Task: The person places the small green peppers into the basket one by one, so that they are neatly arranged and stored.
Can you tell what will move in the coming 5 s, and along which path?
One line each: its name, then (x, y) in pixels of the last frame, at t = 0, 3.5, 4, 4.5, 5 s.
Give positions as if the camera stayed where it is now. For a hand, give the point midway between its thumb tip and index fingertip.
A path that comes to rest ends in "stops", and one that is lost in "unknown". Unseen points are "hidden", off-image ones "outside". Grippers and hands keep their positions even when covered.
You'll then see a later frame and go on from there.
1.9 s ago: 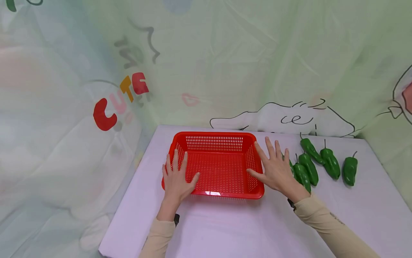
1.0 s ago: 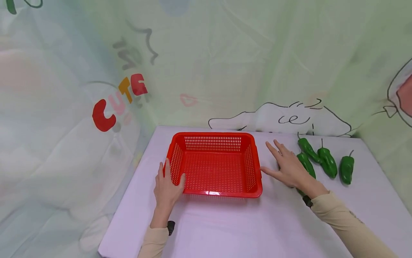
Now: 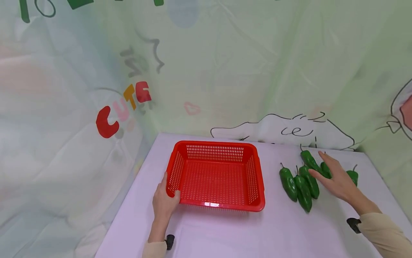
small green pepper: (353, 178) hidden hidden (346, 179) (331, 165)

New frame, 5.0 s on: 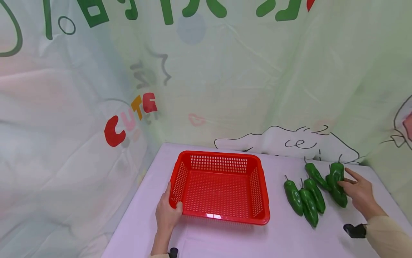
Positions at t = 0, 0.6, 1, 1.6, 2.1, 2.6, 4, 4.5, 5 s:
small green pepper: (337, 177) (312, 166) (299, 166) (278, 165) (258, 165) (238, 166) (199, 174) (193, 180) (189, 183)
right hand: (354, 175) (329, 164) (315, 162) (292, 160) (271, 159) (251, 162) (211, 168) (204, 174) (201, 176)

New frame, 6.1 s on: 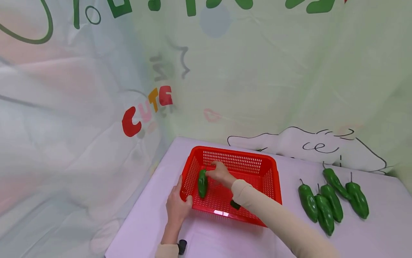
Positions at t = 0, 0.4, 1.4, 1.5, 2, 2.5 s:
right hand: (218, 169) (223, 163) (273, 159) (276, 160) (304, 159) (337, 164)

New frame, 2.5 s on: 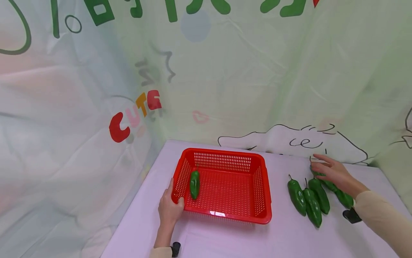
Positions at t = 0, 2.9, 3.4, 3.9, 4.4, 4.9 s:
small green pepper: (344, 198) (341, 187) (337, 176) (328, 176) (313, 173) (297, 172)
right hand: (321, 159) (353, 180) (350, 167) (341, 163) (325, 159) (308, 158)

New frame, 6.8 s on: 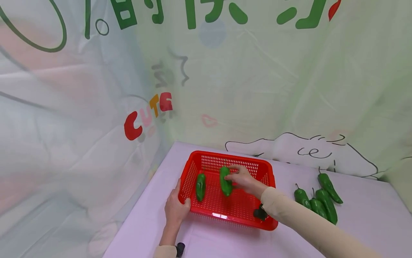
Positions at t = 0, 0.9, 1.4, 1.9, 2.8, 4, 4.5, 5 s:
small green pepper: (225, 181) (210, 185) (207, 188) stops
right hand: (236, 173) (221, 178) (218, 181) (218, 181) (233, 163) (309, 154) (330, 161) (346, 173)

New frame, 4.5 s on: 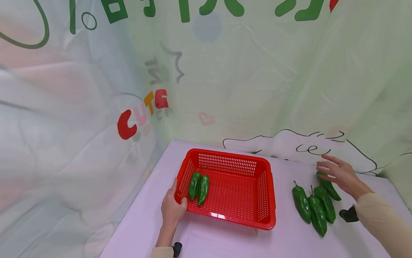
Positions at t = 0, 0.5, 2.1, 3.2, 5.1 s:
small green pepper: (328, 186) (328, 186) (327, 184) (326, 184) (322, 161)
right hand: (330, 158) (346, 170) (341, 186) (342, 185) (339, 161)

